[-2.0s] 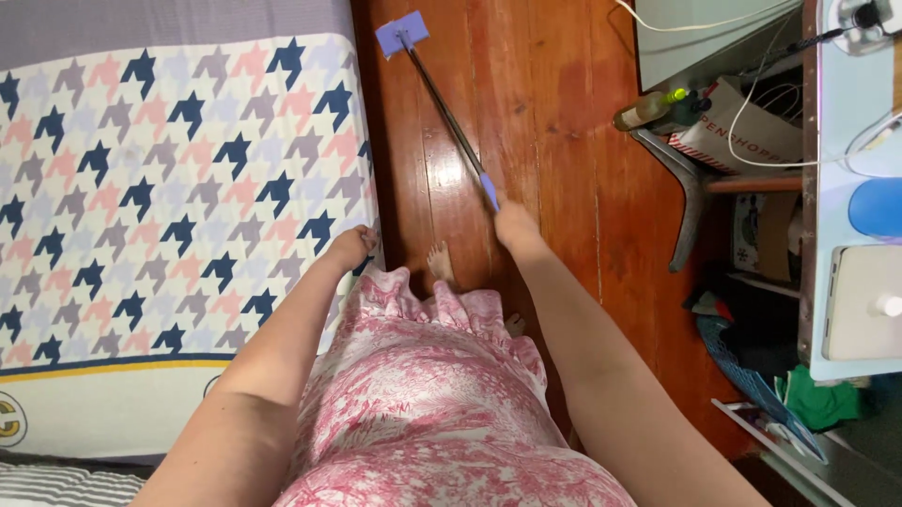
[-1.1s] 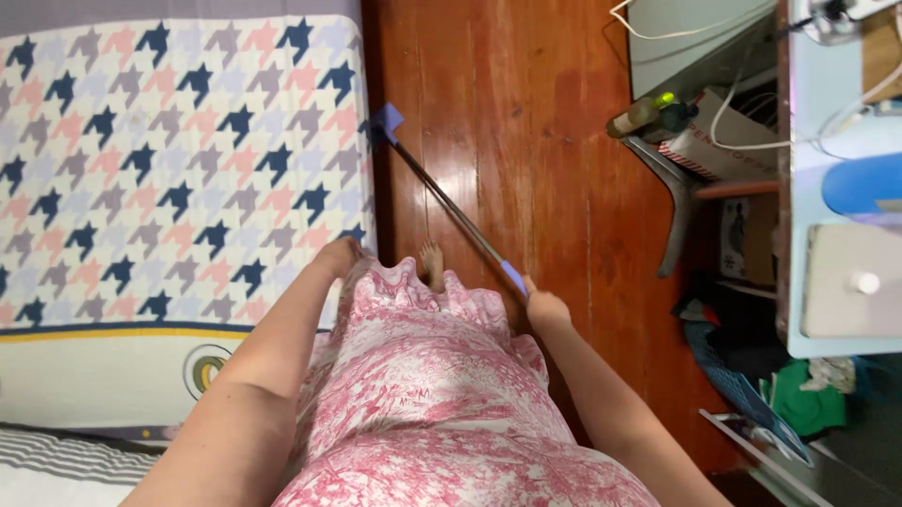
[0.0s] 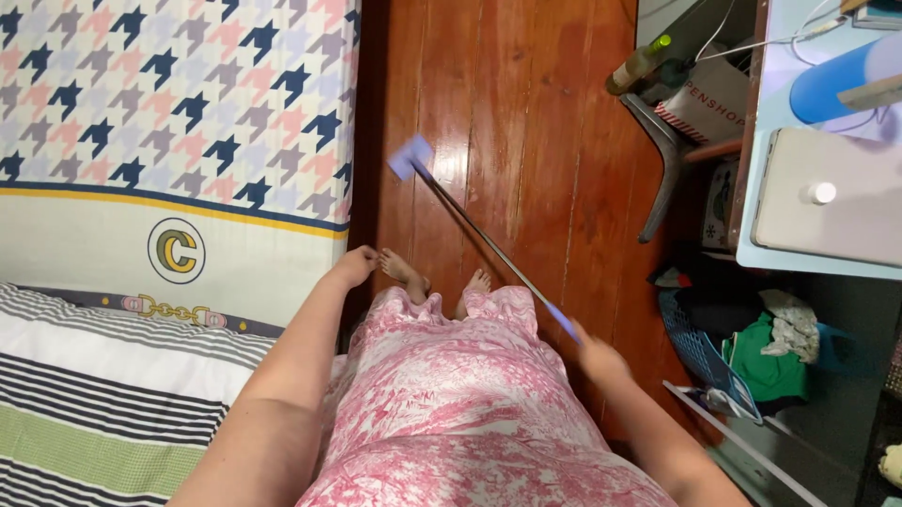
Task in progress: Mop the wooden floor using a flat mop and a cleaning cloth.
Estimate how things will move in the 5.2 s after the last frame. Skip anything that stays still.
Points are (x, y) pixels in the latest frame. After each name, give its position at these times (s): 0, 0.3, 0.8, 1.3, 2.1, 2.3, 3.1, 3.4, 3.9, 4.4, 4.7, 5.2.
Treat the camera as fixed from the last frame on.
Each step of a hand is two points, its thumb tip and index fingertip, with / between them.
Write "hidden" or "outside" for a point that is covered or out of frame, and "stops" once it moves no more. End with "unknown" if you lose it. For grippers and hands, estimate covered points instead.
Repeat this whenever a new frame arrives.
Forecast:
purple flat mop with metal pole: (413, 159) (427, 203) (397, 169) (485, 183) (532, 217) (534, 155) (518, 86) outside (472, 23) outside (398, 133) (376, 234)
left hand: (380, 260)/(376, 254) (368, 258)/(365, 252) (367, 255)/(364, 252) (397, 244)/(397, 239) (403, 240)/(404, 235) (398, 229)/(402, 225) (388, 91)/(385, 88) (375, 35)/(374, 34) (377, 73)/(374, 76) (429, 208)/(425, 208) (429, 256)/(425, 257) (425, 364)/(423, 359)
right hand: (576, 346)/(572, 317) (633, 383)/(616, 351) (581, 311)/(575, 291) (611, 410)/(620, 397) (588, 475)/(592, 475) (566, 385)/(571, 386) (554, 337)/(557, 340) (542, 123)/(546, 134) (601, 233)/(611, 239) (571, 95)/(583, 100) (637, 174)/(653, 171) (496, 240)/(504, 222)

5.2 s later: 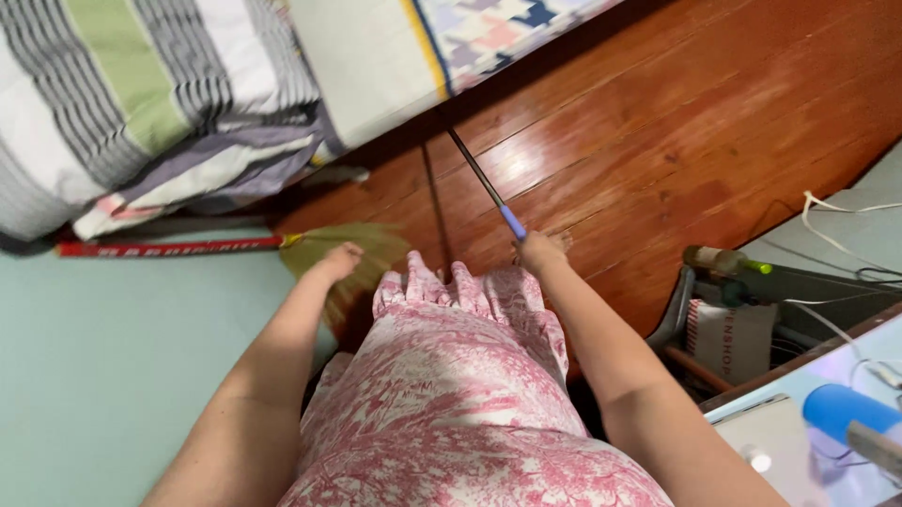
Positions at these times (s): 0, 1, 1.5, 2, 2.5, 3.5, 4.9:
purple flat mop with metal pole: (454, 135) (364, 164) (359, 170) (347, 227) (293, 221) (487, 161) outside
left hand: (367, 256)/(368, 251) (336, 303)/(335, 297) (338, 297)/(337, 291) (327, 320)/(327, 315) (325, 311)/(324, 306) (357, 271)/(359, 266) (835, 99)/(846, 111)
right hand: (517, 245)/(535, 242) (511, 316)/(524, 317) (535, 330)/(548, 327) (565, 347)/(579, 340) (464, 326)/(482, 311) (614, 366)/(632, 373) (589, 483)/(585, 468)

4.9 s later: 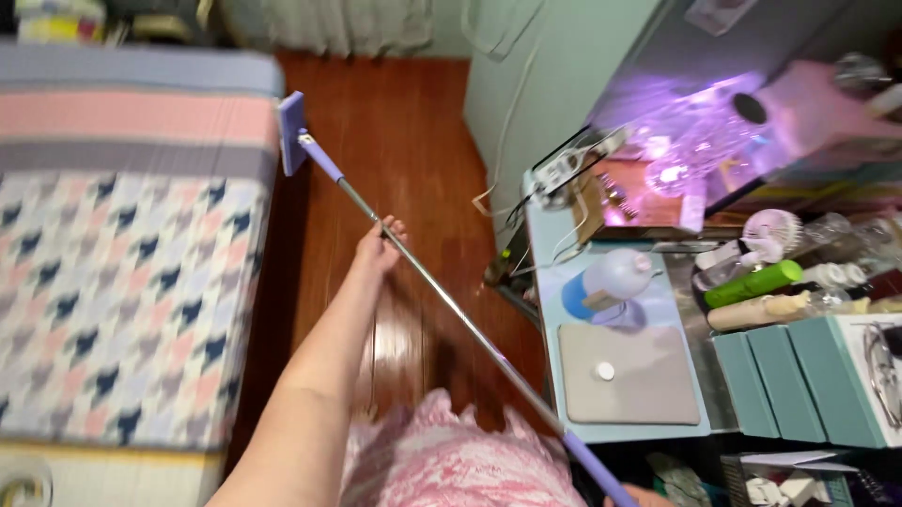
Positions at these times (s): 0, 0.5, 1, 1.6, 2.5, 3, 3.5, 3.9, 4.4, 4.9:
purple flat mop with metal pole: (302, 138) (333, 21) (347, 107) (480, 265) (547, 436) outside outside outside (546, 498) outside
white cleaning cloth: hidden (292, 12) (314, 84) (475, 238) (581, 407) outside outside (582, 498) (559, 488) (560, 490)
left hand: (381, 218)/(391, 216) (424, 190)/(428, 189) (350, 113)/(370, 119) (419, 246)/(476, 260) (526, 473)/(574, 383) outside/(621, 487) outside outside outside outside
right hand: outside/(602, 502) (466, 349)/(465, 341) (425, 356)/(427, 355) (440, 339)/(441, 353) (466, 443)/(466, 458) outside/(551, 490) (526, 506)/(565, 495) (506, 490)/(516, 470) (511, 473)/(511, 440) (488, 480)/(504, 458)

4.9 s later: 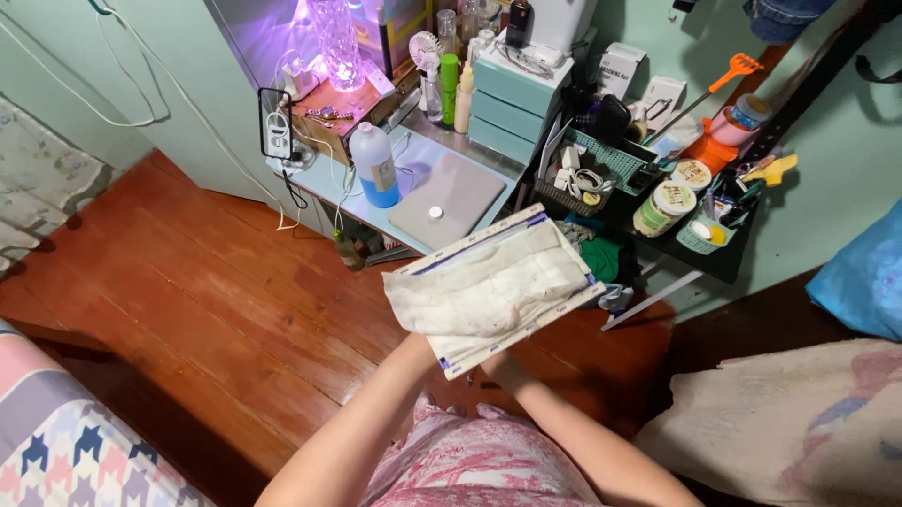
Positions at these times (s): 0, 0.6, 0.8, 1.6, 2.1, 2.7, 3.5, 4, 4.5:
purple flat mop with metal pole: (500, 296) (489, 272) (490, 277) (467, 278) (479, 286) (473, 289) (463, 300) (492, 306) (505, 309)
white cleaning cloth: (490, 289) (484, 260) (464, 255) (498, 214) (536, 230) (499, 263) (495, 267) (415, 275) (466, 273)
left hand: (500, 304)/(508, 283) (504, 289)/(524, 263) (496, 292)/(517, 279) (458, 282)/(459, 289) (465, 279)/(472, 285) (465, 287)/(476, 287) (462, 291)/(482, 293) (471, 319)/(479, 318) (486, 317)/(502, 302)
right hand: (465, 341)/(459, 320) (557, 293)/(565, 263) (487, 295)/(480, 269) (527, 232)/(522, 226) (570, 238)/(548, 218) (504, 287)/(527, 224) (500, 282)/(512, 265) (428, 287)/(430, 263) (429, 282)/(427, 249)

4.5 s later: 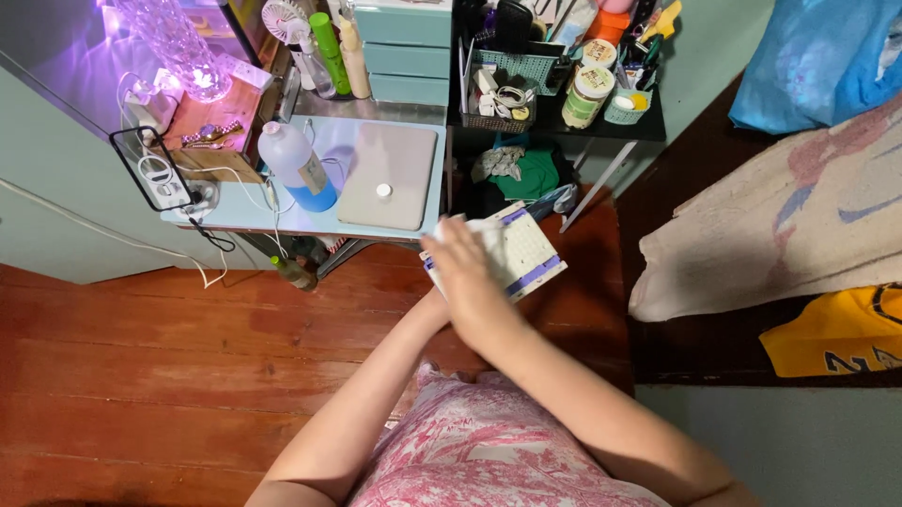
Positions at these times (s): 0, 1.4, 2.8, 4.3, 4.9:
purple flat mop with metal pole: (505, 258) (494, 281) (566, 125) (512, 302) (524, 332)
white cleaning cloth: (479, 239) (504, 228) (553, 217) (493, 204) (512, 291)
left hand: (491, 273)/(498, 252) (502, 276)/(513, 265) (555, 148)/(556, 135) (374, 207)/(397, 198) (336, 236)/(387, 232)
right hand: (447, 266)/(429, 234) (527, 235)/(503, 206) (550, 204)/(553, 174) (508, 207)/(486, 195) (535, 302)/(500, 290)

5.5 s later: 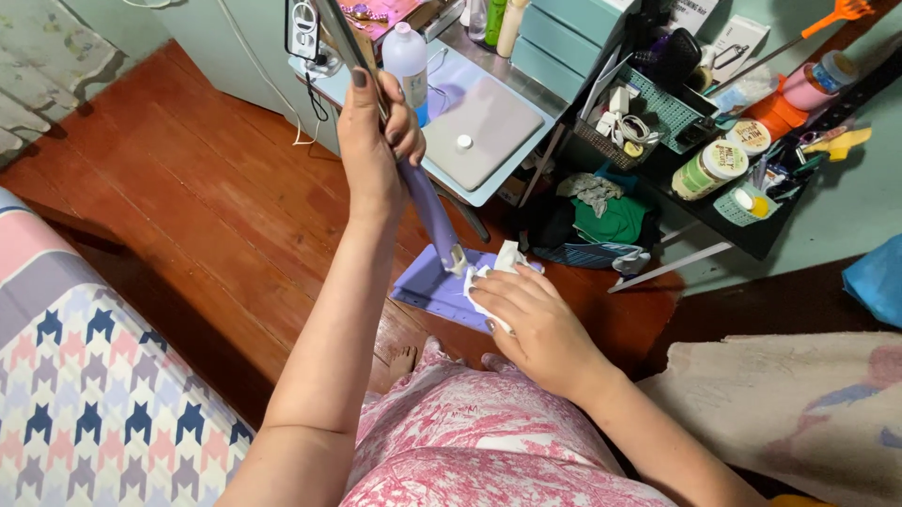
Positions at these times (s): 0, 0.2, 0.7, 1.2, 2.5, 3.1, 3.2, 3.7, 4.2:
purple flat mop with metal pole: (457, 279) (468, 268) (487, 258) (534, 236) (541, 223) (520, 237) (518, 244) (487, 239) (464, 246)
white cleaning cloth: (495, 282) (501, 272) (502, 263) (462, 280) (608, 242) (562, 237) (555, 244) (508, 243) (514, 212)
left hand: (349, 74)/(393, 98) (387, 71)/(418, 91) (393, 65)/(419, 88) (407, 41)/(433, 66) (418, 25)/(448, 57) (414, 22)/(453, 68) (417, 28)/(455, 72) (452, 85)/(475, 98) (394, 71)/(438, 114)
right hand: (496, 325)/(477, 296) (484, 319)/(474, 285) (502, 297)/(491, 274) (447, 337)/(448, 316) (577, 269)/(585, 251) (565, 263)/(554, 236) (560, 271)/(546, 241) (505, 260)/(500, 234) (510, 229)/(502, 218)

